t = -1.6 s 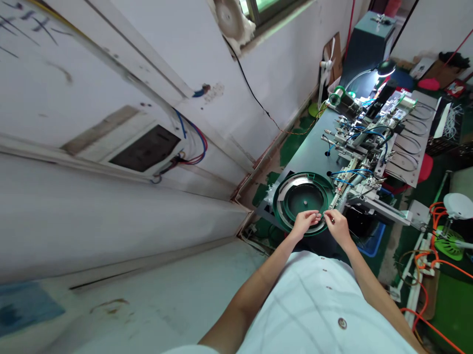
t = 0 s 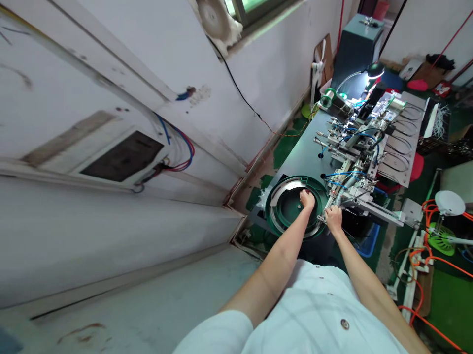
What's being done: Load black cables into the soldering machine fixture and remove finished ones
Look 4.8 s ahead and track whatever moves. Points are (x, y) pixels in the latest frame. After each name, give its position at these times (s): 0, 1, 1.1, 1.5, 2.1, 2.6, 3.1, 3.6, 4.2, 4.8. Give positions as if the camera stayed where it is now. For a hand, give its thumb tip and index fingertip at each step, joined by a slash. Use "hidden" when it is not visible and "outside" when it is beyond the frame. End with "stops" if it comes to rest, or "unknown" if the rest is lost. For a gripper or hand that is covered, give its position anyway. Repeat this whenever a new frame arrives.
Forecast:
left hand: (311, 189)/(307, 189) (316, 214)/(315, 210) (317, 216)/(315, 211) (318, 217)/(318, 216) (308, 191)/(306, 190) (309, 188)/(306, 189) (312, 206)/(311, 205) (315, 213)/(316, 208) (309, 193)/(308, 192) (308, 190)/(305, 190)
right hand: (327, 210)/(325, 213) (317, 215)/(312, 212) (317, 216)/(313, 216) (317, 220)/(313, 219) (330, 216)/(327, 218) (326, 211)/(323, 214) (329, 214)/(326, 213) (317, 214)/(312, 212) (324, 214)/(321, 214) (333, 219)/(330, 222)

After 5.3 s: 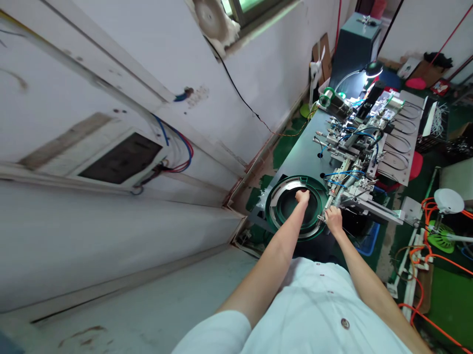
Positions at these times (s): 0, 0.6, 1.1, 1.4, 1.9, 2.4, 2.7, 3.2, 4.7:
left hand: (308, 189)/(305, 189) (308, 190)/(305, 190) (310, 192)/(311, 192) (309, 193)/(310, 192) (307, 195)/(311, 191) (306, 196)/(311, 193) (306, 198)/(312, 195) (309, 192)/(310, 193) (296, 187)/(300, 187)
right hand: (327, 211)/(325, 215) (328, 212)/(327, 214) (333, 222)/(330, 225) (321, 215)/(320, 214) (305, 203)/(317, 198) unknown

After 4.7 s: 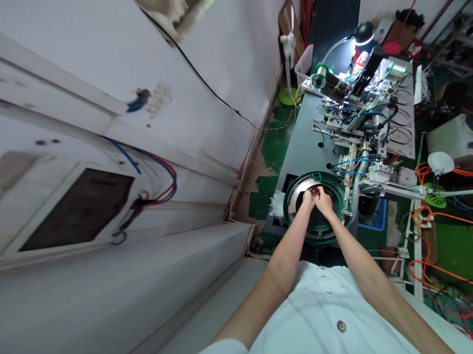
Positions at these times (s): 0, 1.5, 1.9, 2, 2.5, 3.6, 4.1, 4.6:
handful of small metal connectors: (314, 193) (317, 195) (314, 196) (312, 196) (300, 238) (304, 255) (306, 263) (305, 264)

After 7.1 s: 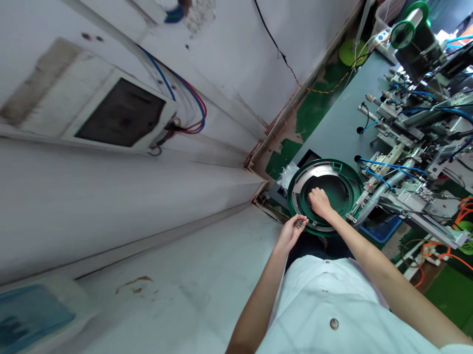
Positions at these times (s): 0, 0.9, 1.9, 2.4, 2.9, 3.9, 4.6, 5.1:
handful of small metal connectors: (299, 223) (303, 226) (299, 222) (307, 217) (302, 223) (309, 219) (313, 232) (308, 220)
left hand: (298, 215)/(301, 217) (302, 218)/(306, 216) (299, 215)/(301, 215) (309, 210)/(310, 212) (304, 216)/(306, 218) (310, 211)/(312, 213) (319, 223)/(319, 231) (310, 212)/(313, 216)
right hand: (311, 198)/(309, 201) (316, 204)/(314, 206) (311, 192)/(307, 192) (333, 204)/(332, 208) unknown

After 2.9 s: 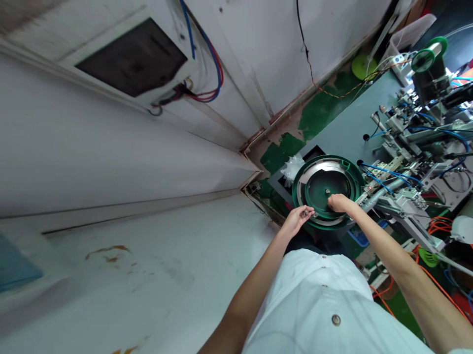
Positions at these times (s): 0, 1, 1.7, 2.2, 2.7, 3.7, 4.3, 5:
handful of small metal connectors: (305, 213) (312, 211) (315, 223) (311, 210) (312, 205) (308, 208) (319, 203) (308, 208)
left hand: (307, 207)/(310, 209) (313, 203)/(316, 205) (322, 215)/(322, 222) (314, 203)/(318, 208) (316, 198)/(319, 201) (311, 201)/(315, 203) (320, 197)/(325, 200) (313, 201)/(316, 203)

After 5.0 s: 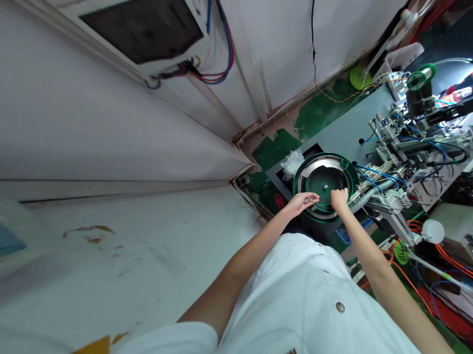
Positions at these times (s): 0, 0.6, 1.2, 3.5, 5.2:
handful of small metal connectors: (307, 201) (316, 202) (306, 204) (317, 177) (339, 237)
left hand: (313, 195)/(317, 196) (318, 195)/(323, 197) (309, 198)/(314, 200) (320, 167)/(320, 168) (341, 233)/(342, 237)
right hand: (328, 199)/(333, 197) (322, 193)/(324, 196) (338, 171)/(338, 172) (324, 181)/(322, 174) (460, 314)/(443, 300)

